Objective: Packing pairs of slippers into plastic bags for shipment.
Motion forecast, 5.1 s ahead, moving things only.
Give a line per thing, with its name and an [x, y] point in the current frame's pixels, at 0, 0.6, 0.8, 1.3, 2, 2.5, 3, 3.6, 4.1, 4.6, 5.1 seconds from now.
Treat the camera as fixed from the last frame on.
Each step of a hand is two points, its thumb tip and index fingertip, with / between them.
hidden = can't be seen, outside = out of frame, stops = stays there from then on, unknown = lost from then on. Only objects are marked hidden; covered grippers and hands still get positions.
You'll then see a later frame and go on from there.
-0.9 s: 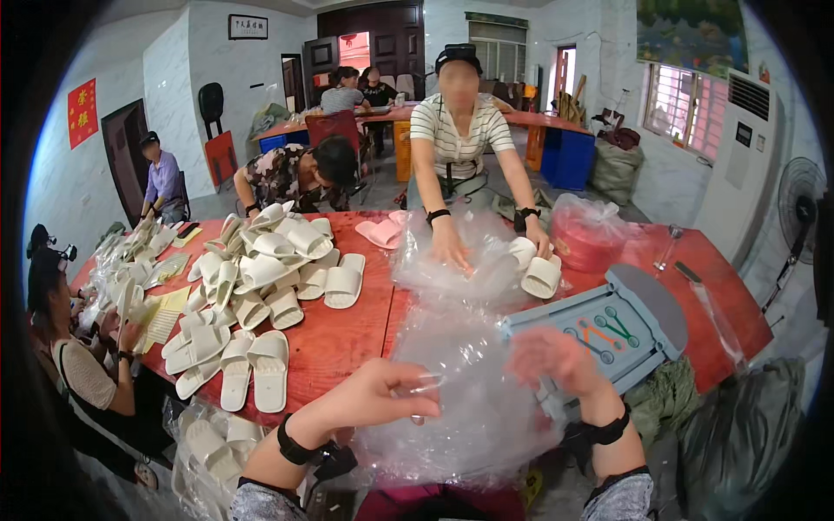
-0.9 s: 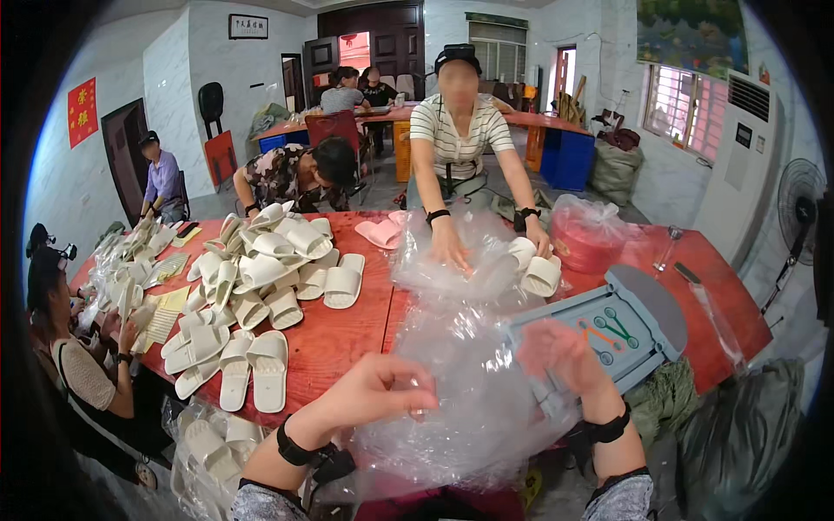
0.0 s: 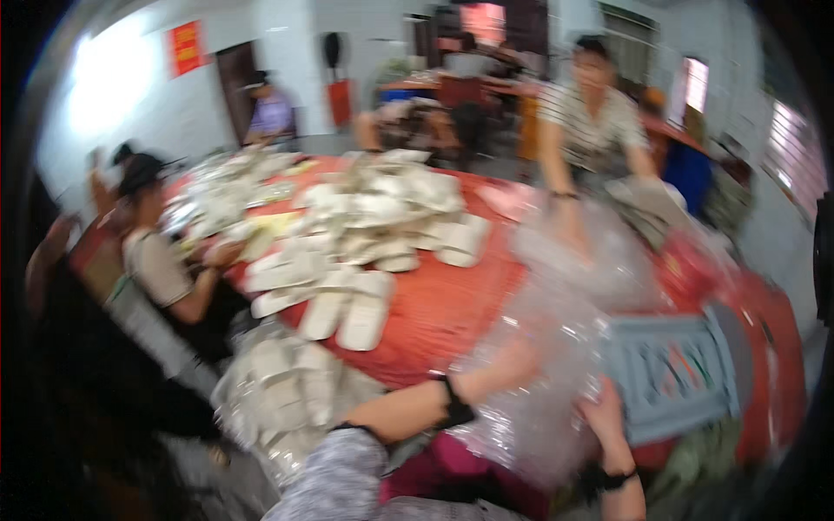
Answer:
crinkled clear plastic bag: hidden hidden hidden [499, 129] [499, 129] [499, 129] [499, 129] [499, 129] [403, 126] [427, 143] [424, 95]
left hand: [539, 374]/[563, 343] [537, 382]/[572, 351] [530, 381]/[560, 350] [556, 390]/[573, 348] [571, 392]/[595, 354] [539, 281]/[530, 259] [459, 205]/[448, 216] [418, 152]/[384, 162] [415, 137]/[379, 137] [427, 154]/[421, 151] [408, 159]/[409, 149]
right hand: [581, 401]/[593, 378] [628, 432]/[643, 416] [615, 431]/[632, 417] [619, 424]/[622, 419] [624, 433]/[633, 435] [623, 432]/[635, 429] [577, 333]/[585, 329] [538, 225]/[546, 222] [564, 305]/[570, 298] [614, 338]/[613, 339] [593, 319]/[597, 316]

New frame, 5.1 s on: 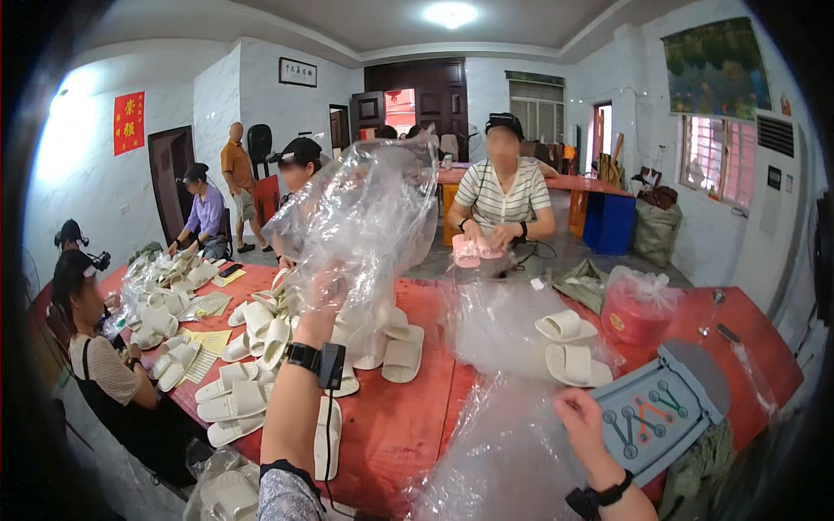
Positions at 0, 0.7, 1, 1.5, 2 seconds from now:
crinkled clear plastic bag: [362, 228] [543, 390] [542, 446] [508, 450] [482, 455]
left hand: [349, 279]/[349, 268] [480, 451]/[487, 422] [488, 437]/[497, 435] [433, 476]/[430, 470] [448, 477]/[450, 457]
right hand: [558, 407]/[561, 402] [617, 427]/[621, 413] [602, 452]/[610, 446] [614, 455]/[624, 441] [598, 491]/[605, 468]

